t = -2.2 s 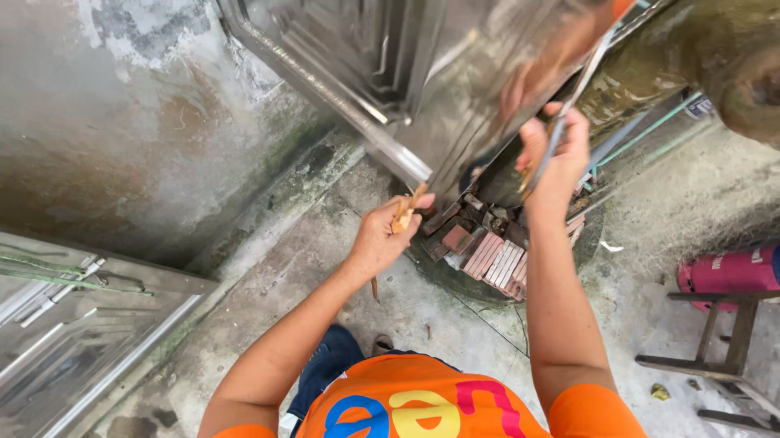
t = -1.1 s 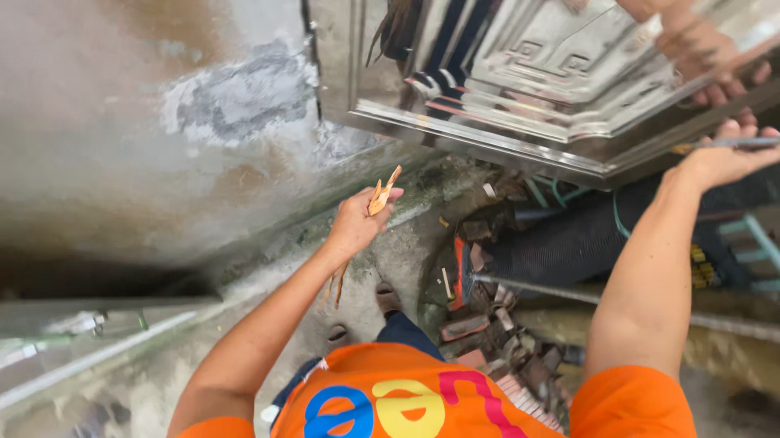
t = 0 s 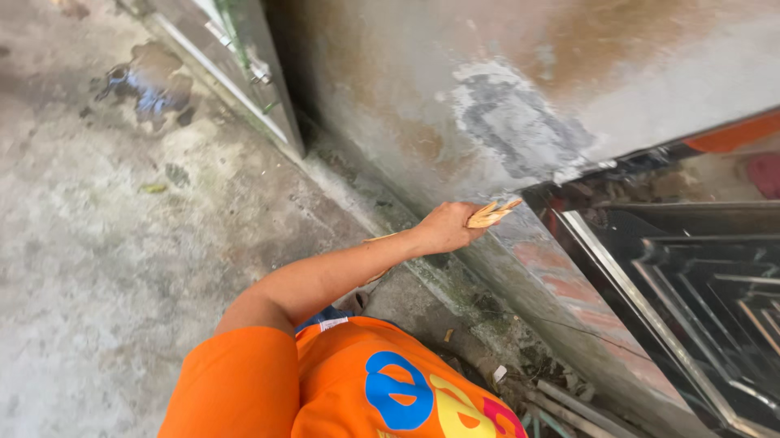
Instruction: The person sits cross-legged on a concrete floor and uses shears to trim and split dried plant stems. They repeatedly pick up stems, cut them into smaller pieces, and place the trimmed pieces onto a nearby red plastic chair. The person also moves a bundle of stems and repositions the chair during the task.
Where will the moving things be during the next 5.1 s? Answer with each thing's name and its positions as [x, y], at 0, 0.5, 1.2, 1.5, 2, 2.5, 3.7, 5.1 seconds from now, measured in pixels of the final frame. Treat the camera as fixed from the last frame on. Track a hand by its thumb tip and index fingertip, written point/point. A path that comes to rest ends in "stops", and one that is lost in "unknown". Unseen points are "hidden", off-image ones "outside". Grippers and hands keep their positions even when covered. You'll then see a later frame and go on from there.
metal scissors: hidden hidden [200, 157] [146, 129] outside outside outside outside
shiny steel door: [695, 280] [624, 250] hidden hidden hidden hidden hidden hidden
small handful of dried stems: [475, 220] [361, 182] outside outside outside outside outside outside
left hand: [486, 230]/[491, 216] [371, 187]/[380, 173] outside outside outside outside outside outside
right hand: [744, 395]/[761, 400] [502, 297]/[517, 295] [178, 165]/[191, 148] [120, 137]/[132, 124] outside outside outside outside

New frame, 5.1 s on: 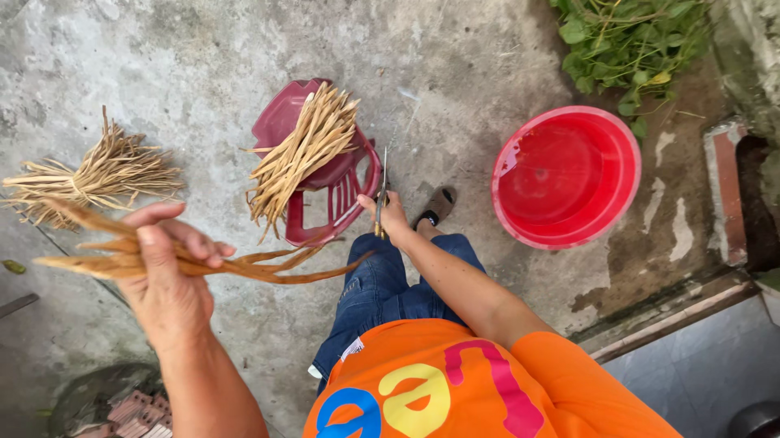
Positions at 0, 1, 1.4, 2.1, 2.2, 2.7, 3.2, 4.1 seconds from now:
metal scissors: [381, 198] [497, 52] outside outside outside outside outside [341, 151]
small handful of dried stems: [183, 258] [257, 136] [367, 30] outside hidden hidden hidden hidden
dark red plastic chair: [322, 164] [409, 110] [499, 71] [525, 80] [526, 82] [528, 87] [541, 57] [565, 56]
loose pile of dried stems: [302, 152] [378, 98] [467, 50] [500, 58] [499, 61] [497, 68] [503, 51] [495, 66]
left hand: [148, 228]/[178, 217] [251, 99]/[266, 104] outside/[384, 6] outside outside outside outside [254, 135]/[238, 123]
right hand: [348, 184]/[372, 184] [469, 47]/[498, 28] outside outside outside outside outside [324, 145]/[336, 146]

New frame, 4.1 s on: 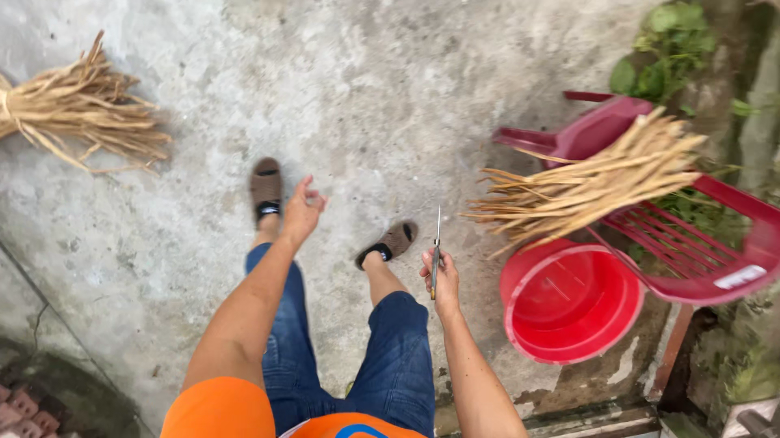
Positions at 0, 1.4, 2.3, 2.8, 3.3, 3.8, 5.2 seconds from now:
metal scissors: [435, 257] [303, 213] [389, 298] [559, 364] [698, 303] outside outside
tied bundle of dried stems: [61, 112] [69, 71] [345, 262] [502, 307] [655, 208] outside hidden
left hand: [330, 188]/[312, 163] [92, 70]/[97, 77] [339, 345]/[333, 324] outside/[481, 375] [667, 187]/[590, 192] outside unknown
right hand: [421, 245]/[426, 243] [290, 202]/[299, 205] [364, 289]/[377, 275] [531, 362]/[545, 326] [659, 303]/[706, 276] outside outside

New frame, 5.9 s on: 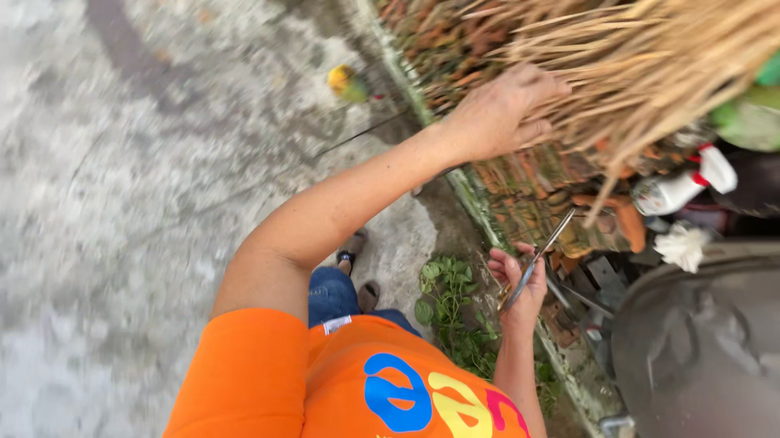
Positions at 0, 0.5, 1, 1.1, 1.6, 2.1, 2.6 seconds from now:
metal scissors: [534, 262] [371, 246] [65, 346] [19, 358] outside outside outside
left hand: [543, 129]/[566, 88] [263, 258]/[262, 228] outside outside outside outside outside
right hand: [511, 258]/[518, 246] [349, 254]/[353, 234] [52, 367]/[57, 341] [3, 379]/[10, 352] outside outside outside

